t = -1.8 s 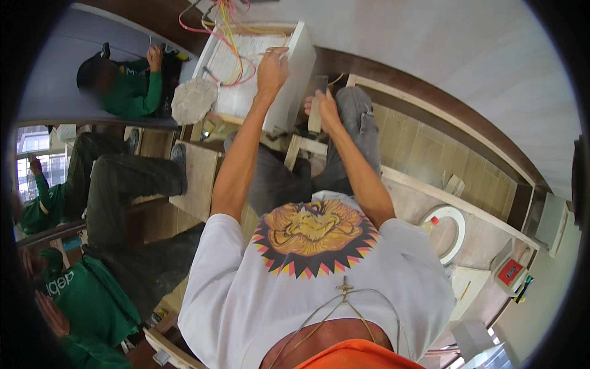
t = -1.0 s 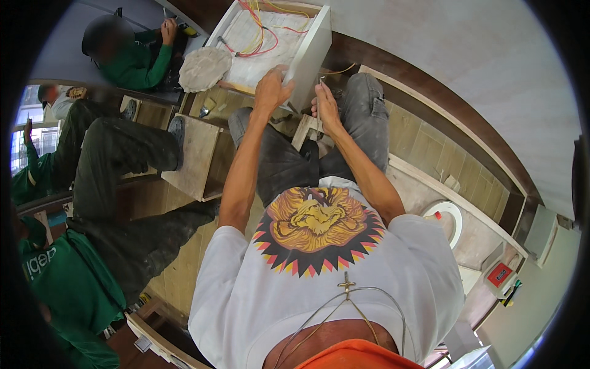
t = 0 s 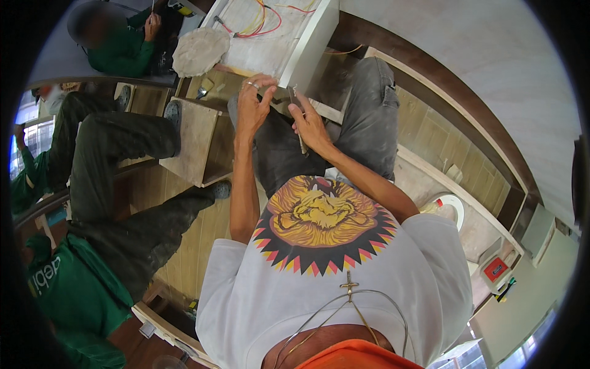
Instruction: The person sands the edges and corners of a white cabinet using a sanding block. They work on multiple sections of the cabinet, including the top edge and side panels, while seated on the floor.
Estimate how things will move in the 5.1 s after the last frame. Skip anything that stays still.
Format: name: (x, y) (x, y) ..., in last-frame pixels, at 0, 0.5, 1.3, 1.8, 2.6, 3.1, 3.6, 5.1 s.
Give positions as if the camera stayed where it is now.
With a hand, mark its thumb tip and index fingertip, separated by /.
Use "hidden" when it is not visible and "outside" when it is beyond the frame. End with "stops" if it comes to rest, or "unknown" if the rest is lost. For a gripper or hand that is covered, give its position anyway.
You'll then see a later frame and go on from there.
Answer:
left hand: (275, 87)/(273, 81) (281, 95)/(278, 84) (285, 96)/(280, 87) (287, 95)/(284, 93) (286, 91)/(283, 91) (287, 90)/(282, 89) (286, 86)/(280, 86) (289, 79)/(282, 79)
right hand: (291, 107)/(295, 94) (294, 109)/(298, 94) (291, 110)/(295, 92) (291, 107)/(294, 91) (290, 104)/(293, 89) (289, 102)/(291, 89) (287, 99)/(291, 88) (290, 91)/(294, 79)

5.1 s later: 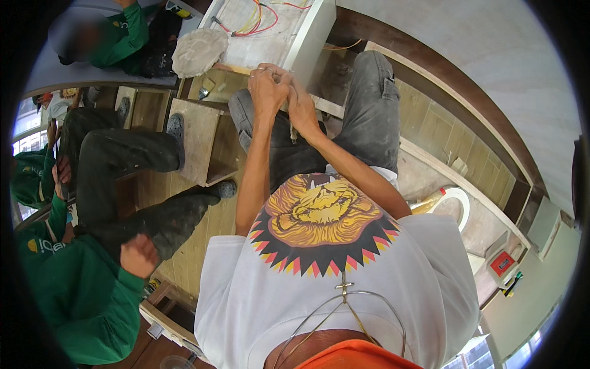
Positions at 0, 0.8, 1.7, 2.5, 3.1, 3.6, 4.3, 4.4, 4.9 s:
flat dark sanding tool with tan wrapped handle: (292, 113) (293, 109) (294, 106) (296, 97) (324, 74) (323, 86) (313, 119) (312, 123) (313, 126)
left hand: (288, 75)/(281, 76) (287, 71)/(282, 70) (291, 68)/(285, 68) (292, 59)/(287, 59) (290, 53)/(281, 49) (297, 54)/(285, 50) (291, 83)/(292, 87) (289, 87)/(291, 90) (295, 58)/(295, 49)
right hand: (289, 87)/(293, 75) (290, 83)/(295, 70) (292, 79)/(298, 66) (295, 71)/(299, 58) (325, 55)/(325, 49) (321, 71)/(325, 62) (302, 108)/(291, 98) (300, 113)/(289, 101) (303, 112)/(294, 102)

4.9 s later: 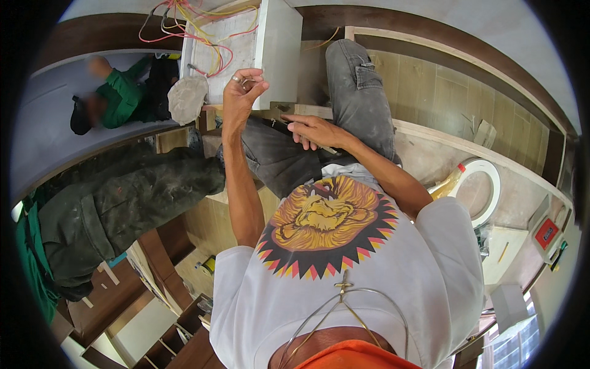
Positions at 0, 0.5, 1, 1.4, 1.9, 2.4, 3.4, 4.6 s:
flat dark sanding tool with tan wrapped handle: (307, 136) (302, 136) (313, 113) (310, 115) (305, 100) (302, 89) (323, 108) (285, 65)
left hand: (263, 82)/(260, 73) (256, 78)/(241, 69) (260, 71)/(250, 68) (262, 72)/(253, 69) (270, 63)/(262, 65) (270, 57)/(261, 55) (267, 97)/(257, 88) (272, 108)/(259, 97)
right hand: (291, 126)/(284, 118) (288, 114)/(284, 120) (302, 95)/(299, 108) (300, 95)/(298, 102) (293, 79)/(294, 79) (285, 76)/(290, 58) (310, 90)/(311, 79) (280, 89)/(275, 85)

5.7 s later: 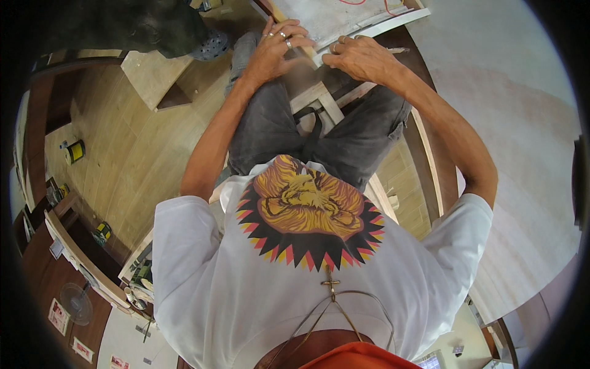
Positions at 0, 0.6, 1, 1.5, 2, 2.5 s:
flat dark sanding tool with tan wrapped handle: (367, 54) (369, 59) (370, 61) (371, 60) (360, 91) (374, 100)
left hand: (306, 62)/(313, 46) (310, 64)/(317, 49) (314, 70)/(318, 50) (314, 68)/(318, 47) (321, 73)/(317, 60) (307, 61)/(303, 56)
right hand: (339, 64)/(332, 59) (343, 67)/(338, 63) (347, 73)/(336, 66) (343, 68)/(335, 63) (353, 87)/(360, 85) (380, 80)/(377, 81)

